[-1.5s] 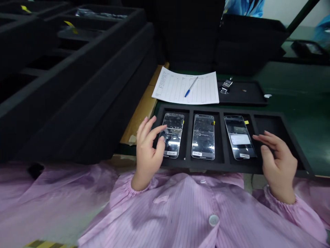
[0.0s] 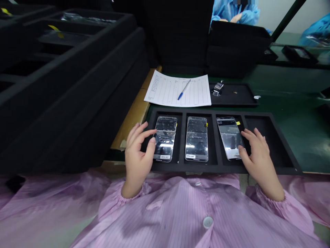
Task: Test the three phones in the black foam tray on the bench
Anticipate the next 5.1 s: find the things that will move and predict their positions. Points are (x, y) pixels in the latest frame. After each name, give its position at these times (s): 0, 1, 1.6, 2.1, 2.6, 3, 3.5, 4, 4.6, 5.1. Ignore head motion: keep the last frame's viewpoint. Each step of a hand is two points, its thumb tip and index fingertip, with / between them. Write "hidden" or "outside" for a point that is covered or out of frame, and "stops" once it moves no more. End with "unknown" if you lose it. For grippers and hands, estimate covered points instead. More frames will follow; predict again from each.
smartphone with yellow tab: (165, 138) (165, 138) (165, 138) (165, 138) (165, 138) (165, 138) (165, 138) (161, 141) (174, 139) (170, 141)
left hand: (154, 138)/(157, 132) (154, 138)/(157, 132) (154, 137)/(157, 131) (155, 136)/(159, 130) (153, 138)/(156, 132) (151, 140)/(148, 127) (156, 117)/(161, 120) (152, 108)/(162, 115) (179, 150)/(165, 128) (174, 147)/(159, 134)
right hand: (241, 147)/(240, 134) (241, 147)/(240, 135) (243, 145)/(239, 136) (262, 162)/(248, 155) (252, 146)/(250, 134) (246, 147)/(244, 137) (244, 147)/(243, 139) (223, 175)/(232, 139) (203, 187)/(194, 158) (195, 173)/(201, 179)

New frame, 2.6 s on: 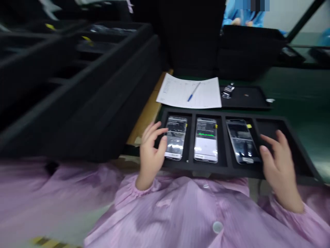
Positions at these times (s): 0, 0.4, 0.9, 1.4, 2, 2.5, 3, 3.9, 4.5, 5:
smartphone with yellow tab: (176, 138) (176, 138) (176, 138) (171, 140) (187, 137) (183, 139) (184, 138) stops
smartphone with yellow tab: (206, 139) (206, 139) (206, 139) (206, 139) (206, 139) (206, 139) (206, 139) (210, 137) (193, 108) (208, 142)
small metal USB dongle: hidden hidden hidden hidden hidden hidden (240, 151) (241, 157) (236, 162) (288, 147)
left hand: (164, 136)/(167, 131) (163, 138)/(160, 125) (167, 117)/(171, 119) (165, 108)/(173, 115) (191, 148)/(177, 126) (185, 144)/(172, 132) unknown
right hand: (264, 149)/(261, 137) (257, 150)/(255, 140) (254, 150)/(253, 142) (231, 177)/(241, 141) (213, 185)/(203, 157) (204, 171)/(209, 178) (240, 154)/(238, 159) (245, 159)/(252, 166) (242, 163)/(238, 176) (290, 151)/(280, 158)

